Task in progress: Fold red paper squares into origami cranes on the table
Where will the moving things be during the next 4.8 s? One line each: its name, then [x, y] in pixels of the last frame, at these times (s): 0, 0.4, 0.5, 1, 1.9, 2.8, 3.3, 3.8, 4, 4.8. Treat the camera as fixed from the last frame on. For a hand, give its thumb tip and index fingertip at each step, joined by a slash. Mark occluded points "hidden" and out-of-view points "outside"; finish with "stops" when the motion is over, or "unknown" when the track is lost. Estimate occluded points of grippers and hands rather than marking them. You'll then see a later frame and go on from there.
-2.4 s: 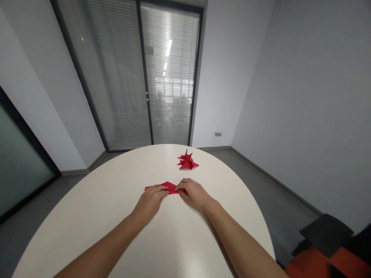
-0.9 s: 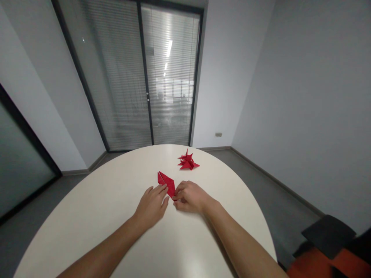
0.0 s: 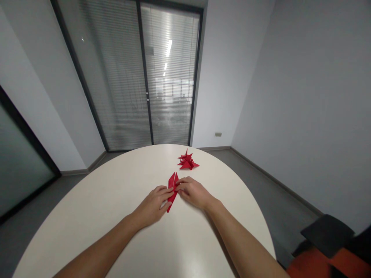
right hand: [181, 191]/[174, 191] [179, 191]/[175, 192] [179, 191]/[175, 192] [177, 190]/[180, 190] [176, 202]/[175, 187] [180, 198]/[177, 196] [179, 195]/[176, 194] [180, 195]/[177, 197] [179, 195]/[177, 194] [178, 197]/[178, 199]

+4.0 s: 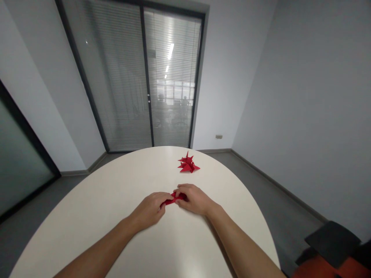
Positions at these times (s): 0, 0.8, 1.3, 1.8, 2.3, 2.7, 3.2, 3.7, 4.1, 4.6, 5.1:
left hand: [162, 205]/[175, 199] [166, 202]/[172, 200] [166, 202]/[172, 202] [166, 202]/[171, 202] [168, 202]/[170, 202] [165, 198]/[167, 198] [166, 194]/[169, 193] [168, 194]/[168, 193] [167, 196]/[169, 201] [165, 201]/[168, 200] [165, 200]/[170, 199]
right hand: [178, 200]/[176, 199] [177, 202]/[177, 205] [178, 200]/[174, 199] [177, 206]/[174, 204] [174, 200]/[172, 202] [174, 209]/[171, 196] [174, 198]/[173, 199] [171, 207]/[167, 197] [172, 205]/[168, 201] [171, 206]/[170, 200] [173, 200]/[171, 200]

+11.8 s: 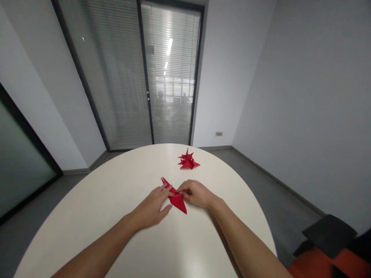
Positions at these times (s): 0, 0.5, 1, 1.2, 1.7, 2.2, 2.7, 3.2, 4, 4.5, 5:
red origami paper: [174, 196] [174, 196] [175, 197] [175, 197] [175, 196] [174, 195] [174, 195] [174, 196] [172, 185] [172, 184] [174, 194]
left hand: [170, 205]/[175, 197] [170, 202]/[174, 198] [167, 205]/[173, 199] [171, 199]/[175, 194] [169, 192]/[171, 193] [168, 191]/[168, 175] [168, 192]/[174, 191] [166, 196]/[173, 194] [166, 187]/[169, 186] [170, 185]/[170, 183] [170, 186]/[169, 185]
right hand: [186, 194]/[176, 194] [185, 196]/[175, 194] [183, 194]/[180, 196] [183, 194]/[179, 195] [178, 190]/[180, 194] [177, 189]/[174, 183] [177, 189]/[175, 190] [178, 191]/[174, 192] [180, 189]/[173, 186] [174, 184]/[172, 185] [176, 187]/[170, 185]

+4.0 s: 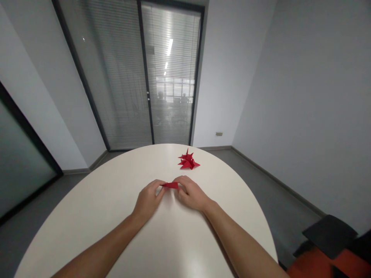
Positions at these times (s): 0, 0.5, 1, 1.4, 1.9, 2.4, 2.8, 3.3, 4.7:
red origami paper: [171, 185] [171, 184] [173, 194] [174, 195] [175, 196] [173, 191] [167, 178] [174, 174] [169, 177]
left hand: [165, 187]/[168, 186] [169, 185]/[169, 184] [169, 187]/[168, 186] [168, 189]/[169, 187] [170, 189]/[167, 187] [170, 190]/[170, 190] [162, 180]/[161, 181] [169, 186]/[169, 183] [168, 185]/[163, 179]
right hand: [179, 189]/[172, 186] [172, 184]/[171, 185] [175, 187]/[169, 186] [176, 183]/[169, 187] [173, 190]/[170, 183] [174, 187]/[171, 183] [175, 179]/[178, 185] [168, 182]/[167, 184] [171, 184]/[171, 181]

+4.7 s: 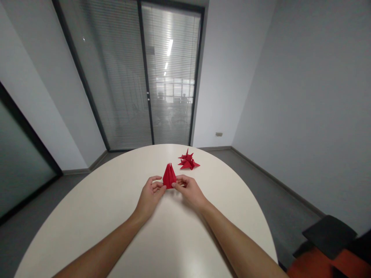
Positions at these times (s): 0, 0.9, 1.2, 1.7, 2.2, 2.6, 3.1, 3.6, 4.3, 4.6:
red origami paper: [169, 178] [170, 178] [169, 180] [167, 181] [168, 181] [169, 182] [170, 183] stops
left hand: [168, 185]/[163, 180] [170, 186]/[168, 185] [170, 186]/[168, 186] [169, 188]/[167, 188] [169, 186]/[165, 186] [168, 184]/[165, 186] [167, 187]/[167, 186] [169, 187]/[166, 183] [169, 186]/[169, 184] [168, 187]/[169, 185]
right hand: [171, 184]/[171, 181] [172, 184]/[176, 177] [172, 185]/[175, 179] [168, 194]/[170, 179] [171, 191]/[168, 179] [173, 184]/[175, 179] stops

